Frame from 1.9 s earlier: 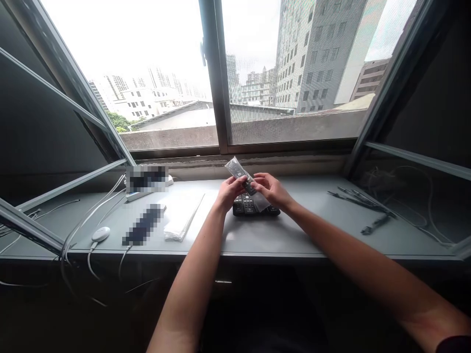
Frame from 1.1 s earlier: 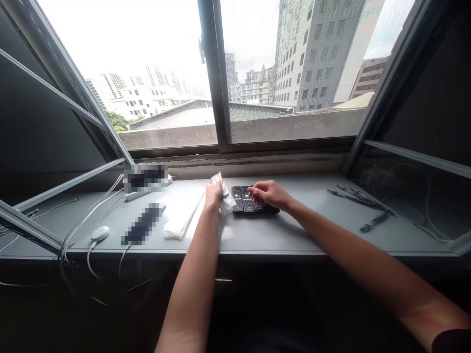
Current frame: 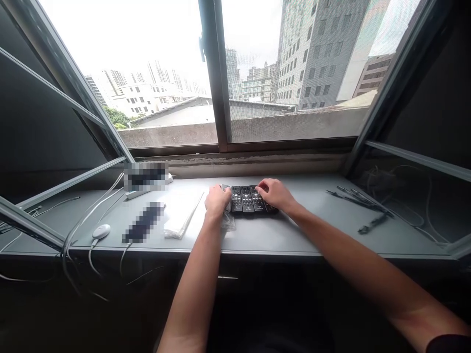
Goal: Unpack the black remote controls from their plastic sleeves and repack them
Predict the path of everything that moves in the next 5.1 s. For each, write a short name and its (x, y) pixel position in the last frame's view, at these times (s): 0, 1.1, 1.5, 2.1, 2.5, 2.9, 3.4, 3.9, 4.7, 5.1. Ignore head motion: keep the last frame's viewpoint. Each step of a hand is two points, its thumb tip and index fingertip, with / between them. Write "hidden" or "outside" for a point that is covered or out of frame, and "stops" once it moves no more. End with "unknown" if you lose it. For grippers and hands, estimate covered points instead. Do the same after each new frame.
black remote control: (269, 203) (264, 195) (266, 196) (270, 192) (268, 194) (262, 189) (251, 195) (252, 204) (251, 206) (253, 209)
clear plastic sleeve: hidden hidden hidden hidden hidden hidden (216, 187) (231, 176) (232, 178) (224, 180)
left hand: (229, 189)/(224, 189) (222, 184)/(224, 187) (224, 184)/(226, 186) (208, 190)/(204, 188) (199, 194)/(199, 193) (195, 191)/(196, 190) (206, 167)/(210, 168) (215, 167)/(218, 167) (236, 177)/(238, 176) (228, 173)/(228, 175)
right hand: (256, 188)/(258, 190) (263, 192)/(260, 184) (262, 191)/(267, 182) (266, 184)/(267, 188) (263, 184)/(264, 187) (261, 181)/(261, 181) (251, 187)/(248, 186) (251, 191)/(242, 196) (255, 181)/(242, 194) (247, 196)/(238, 197)

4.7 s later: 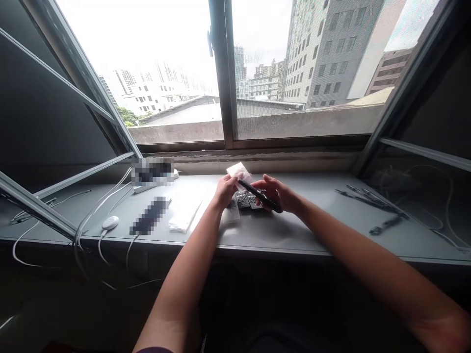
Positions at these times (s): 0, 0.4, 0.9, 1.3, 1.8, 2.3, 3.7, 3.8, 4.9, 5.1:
black remote control: (260, 196) (260, 200) (251, 200) (252, 196) (254, 195) (255, 193) (257, 191) (259, 189) (266, 178) (269, 175)
clear plastic sleeve: (238, 174) (230, 176) (233, 176) (235, 176) (239, 177) (239, 176) (230, 176) (230, 176) (228, 170) (229, 169)
left hand: (242, 172)/(244, 172) (234, 168)/(233, 171) (238, 169)/(238, 176) (245, 173)/(244, 180) (233, 168)/(241, 173) (227, 169)/(233, 168) (229, 171)/(231, 169) (226, 170)/(227, 169) (216, 171)/(216, 168) (216, 171)/(216, 169)
right hand: (262, 176)/(248, 190) (253, 191)/(244, 193) (245, 213)/(241, 184) (250, 204)/(243, 184) (250, 204)/(243, 185) (250, 202)/(244, 185) (250, 201)/(250, 194) (251, 199)/(250, 190) (267, 171)/(263, 174) (272, 170)/(265, 173)

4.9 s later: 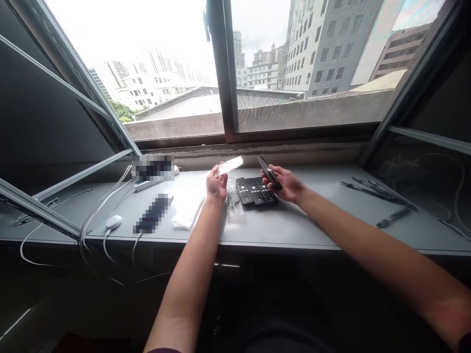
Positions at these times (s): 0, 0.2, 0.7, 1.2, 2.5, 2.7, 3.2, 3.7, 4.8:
black remote control: (269, 173) (272, 170) (271, 169) (270, 175) (271, 171) (270, 170) (270, 166) (273, 171) (260, 167)
right hand: (270, 166)/(266, 168) (275, 164)/(268, 167) (269, 172)/(270, 169) (266, 183)/(264, 175) (274, 162)/(269, 167) (273, 164)/(268, 168) (269, 171)/(271, 165) (267, 176)/(269, 168) (263, 178)/(263, 170)

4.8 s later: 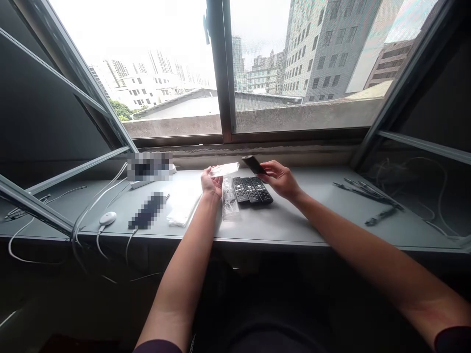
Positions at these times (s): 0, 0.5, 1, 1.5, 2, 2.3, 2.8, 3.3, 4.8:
black remote control: (255, 166) (255, 166) (254, 172) (254, 173) (245, 179) (239, 183) (235, 179) (239, 174) (232, 183)
clear plastic sleeve: (224, 170) (226, 170) (223, 172) (218, 164) (215, 168) (215, 170) (220, 164) (236, 160) (229, 176)
left hand: (211, 167)/(213, 166) (213, 166)/(216, 165) (242, 170)/(240, 169) (239, 166)/(237, 167) (231, 164)/(231, 166) (229, 164)/(227, 164) (234, 163)/(235, 163) (249, 177)/(251, 172) (231, 165)/(232, 162)
right hand: (258, 176)/(258, 169) (266, 169)/(259, 164) (261, 174)/(253, 170) (256, 181)/(255, 170) (249, 195)/(246, 174) (244, 202)/(242, 178) (240, 195)/(241, 167) (239, 200)/(238, 168) (238, 201)/(245, 194)

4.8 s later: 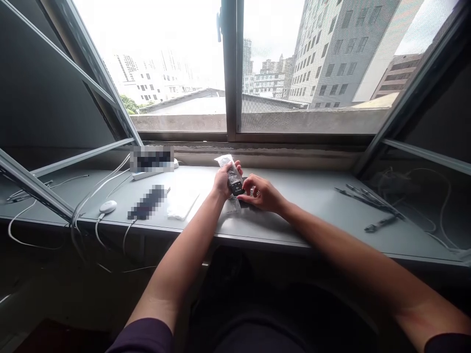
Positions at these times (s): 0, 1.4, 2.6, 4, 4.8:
black remote control: (234, 180) (253, 170) (228, 177) (221, 199) (221, 199)
clear plastic sleeve: (231, 173) (254, 161) (229, 173) (222, 201) (222, 201)
left hand: (234, 162)/(235, 160) (256, 175)/(259, 168) (223, 168)/(218, 161) (201, 187)/(199, 188) (221, 147)/(219, 148)
right hand: (239, 198)/(246, 191) (255, 174)/(254, 158) (246, 187)/(243, 172) (254, 178)/(255, 175) (247, 186)/(251, 162)

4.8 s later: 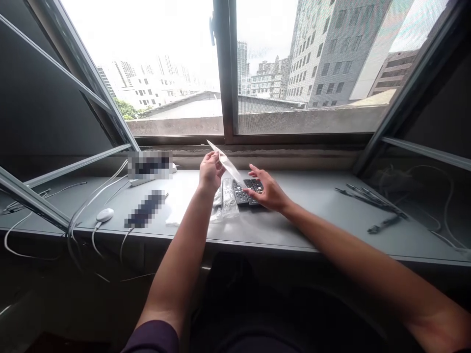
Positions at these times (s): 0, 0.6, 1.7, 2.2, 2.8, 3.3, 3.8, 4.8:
clear plastic sleeve: (227, 165) (228, 169) (228, 165) (228, 166) (228, 166) (229, 166) (231, 168) (236, 171)
left hand: (217, 150)/(216, 152) (229, 162)/(232, 164) (236, 162)/(237, 164) (238, 162)/(238, 168) (239, 165)/(239, 168) (238, 163)/(240, 168) (239, 164)/(243, 169) (236, 162)/(240, 166)
right hand: (246, 190)/(248, 165) (245, 179)/(233, 174) (253, 179)/(242, 171) (250, 183)/(240, 173) (250, 183)/(241, 172) (250, 182)/(242, 169) (250, 182)/(242, 170) (246, 187)/(239, 176)

